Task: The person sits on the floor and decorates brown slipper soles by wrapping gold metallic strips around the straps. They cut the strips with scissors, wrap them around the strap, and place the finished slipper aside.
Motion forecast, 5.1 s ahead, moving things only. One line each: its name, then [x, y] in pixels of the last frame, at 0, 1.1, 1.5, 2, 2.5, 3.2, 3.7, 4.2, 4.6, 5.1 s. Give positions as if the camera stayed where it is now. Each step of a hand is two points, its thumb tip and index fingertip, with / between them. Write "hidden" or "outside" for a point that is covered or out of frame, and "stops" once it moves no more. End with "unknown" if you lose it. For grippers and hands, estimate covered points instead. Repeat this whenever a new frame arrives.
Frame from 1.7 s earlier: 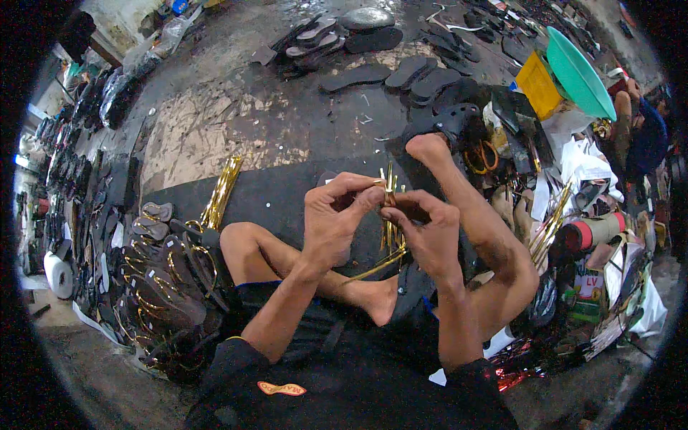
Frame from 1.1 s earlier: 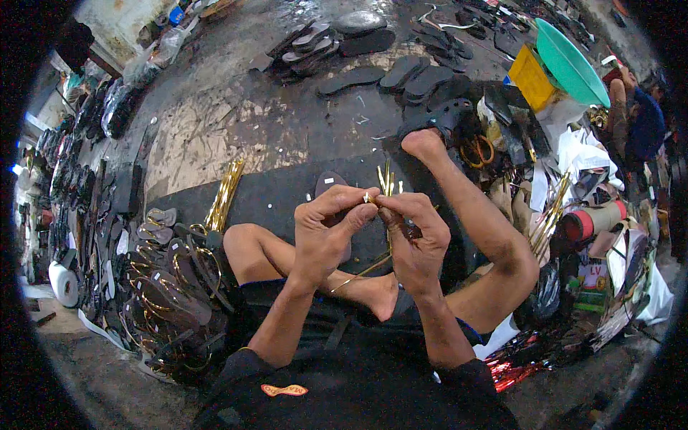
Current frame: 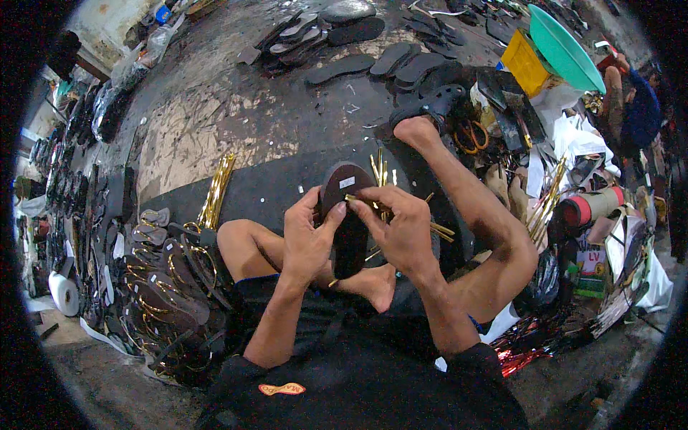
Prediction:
brown slipper sole: [347, 210] [352, 209] [347, 211] [332, 195] [327, 169] [335, 159] [349, 186] [329, 198] [335, 214] [315, 191]
gold slipper strap: [354, 199] [370, 219] [368, 213] [370, 182] [371, 163] [376, 149] [353, 185] [354, 223] [359, 208] [342, 181]
left hand: [343, 207]/[341, 189] [347, 219]/[346, 186] [348, 223]/[352, 186] [315, 242]/[317, 196] [332, 221]/[331, 201] [344, 209]/[340, 193] [341, 213]/[352, 198] [319, 197]/[305, 187] [338, 218]/[323, 205] [318, 220]/[285, 194]
right hand: [356, 205]/[362, 195] [366, 218]/[362, 201] [367, 220]/[368, 206] [393, 197]/[387, 180] [378, 201]/[374, 196] [352, 204]/[358, 196] [367, 224]/[361, 217] [376, 200]/[374, 186] [359, 205]/[361, 189] [384, 194]/[385, 178]

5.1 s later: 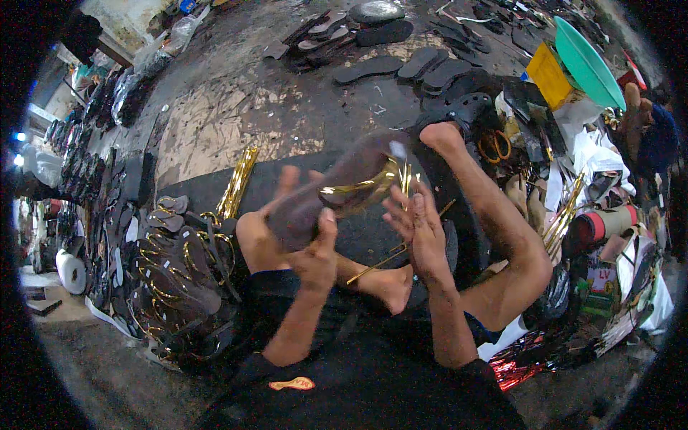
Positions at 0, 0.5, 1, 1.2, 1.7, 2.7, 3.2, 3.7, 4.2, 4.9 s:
brown slipper sole: [339, 191] [402, 234] [314, 217] [245, 234] [248, 234] [125, 310] [150, 323] [168, 320] [160, 324] [170, 322]
gold slipper strap: [365, 183] [411, 219] [308, 208] [241, 227] [234, 229] [124, 315] [143, 325] [162, 320] [153, 324] [162, 323]
brown slipper sole: hidden hidden hidden hidden hidden [302, 115] [271, 121] stops
brown slipper sole: hidden hidden hidden hidden hidden [356, 128] [356, 154] stops
brown slipper sole: hidden hidden hidden hidden hidden [414, 77] [433, 89] [352, 127] [285, 193] [285, 193]
brown slipper sole: hidden hidden hidden hidden hidden [373, 62] [373, 62] [373, 62] [397, 54] [327, 160]
left hand: [339, 219]/[308, 192] [376, 261]/[384, 254] [319, 237]/[316, 226] [254, 241]/[243, 232] [248, 238]/[246, 231] [150, 324]/[139, 332] [157, 327]/[150, 336] [170, 323]/[163, 334] stops
right hand: [405, 197]/[406, 181] [420, 195]/[420, 179] [385, 163]/[387, 115] [416, 116]/[418, 69] [444, 98]/[446, 56] [410, 89]/[414, 81] [443, 94]/[459, 71] [390, 108]/[404, 100] [412, 77]/[423, 58] [470, 94]/[481, 68]

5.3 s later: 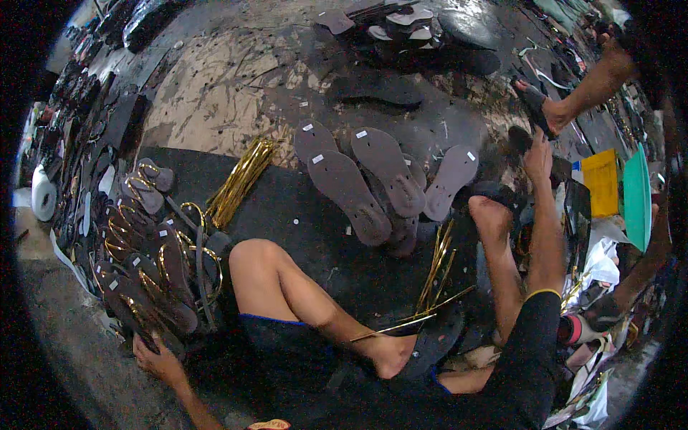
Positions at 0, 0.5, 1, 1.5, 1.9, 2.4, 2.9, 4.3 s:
gold slipper strap: hidden hidden hidden hidden hidden [454, 246] [440, 324] [496, 341]
brown slipper sole: [315, 143] [315, 143] [315, 143] [343, 177] [334, 181] stops
brown slipper sole: [521, 142] [398, 211] [355, 250] stops
brown slipper sole: [376, 91] [376, 91] [376, 89] [426, 200] [386, 261] [412, 283] [412, 283] [398, 247]
left hand: [151, 328]/[128, 323] [215, 212]/[200, 188] [294, 145]/[291, 131] [342, 161]/[341, 125] [325, 172]/[322, 137] [260, 191]/[255, 174] [437, 320]/[446, 301] [407, 251]/[402, 222]
right hand: [533, 154]/[546, 132] [386, 172]/[402, 143] [412, 102]/[408, 79] [444, 152]/[448, 146] [426, 199]/[429, 181] [446, 252]/[454, 244] [437, 329]/[458, 314] [458, 314]/[471, 312]

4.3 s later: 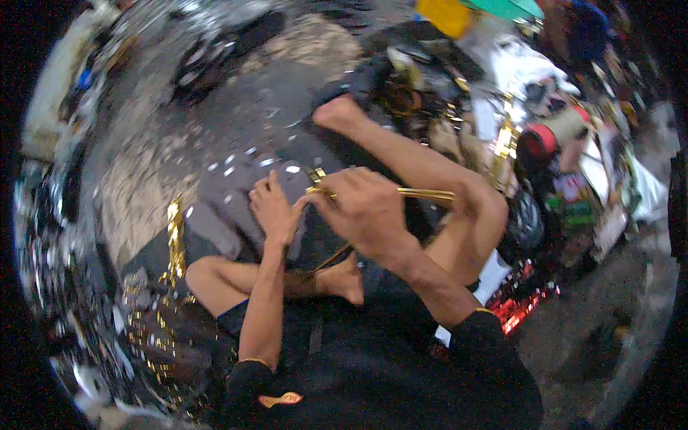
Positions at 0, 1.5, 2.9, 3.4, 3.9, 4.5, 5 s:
gold slipper strap: [392, 193] [301, 219] [300, 186] [294, 147] [298, 162] [274, 186] [291, 241]
brown slipper sole: [288, 193] [276, 237] [270, 209] [248, 190] [255, 181] [283, 198] [258, 225]
left hand: [300, 191]/[277, 175] [291, 241]/[276, 211] [267, 264]/[247, 219] [270, 230]/[271, 211] [280, 230]/[277, 212] [281, 231]/[294, 209] [253, 231]/[238, 217]
right hand: [321, 197]/[329, 187] [305, 226]/[301, 214] [329, 191]/[318, 177] [305, 202]/[306, 197] [292, 213]/[294, 204] [314, 226]/[307, 225] [299, 216]/[297, 201]

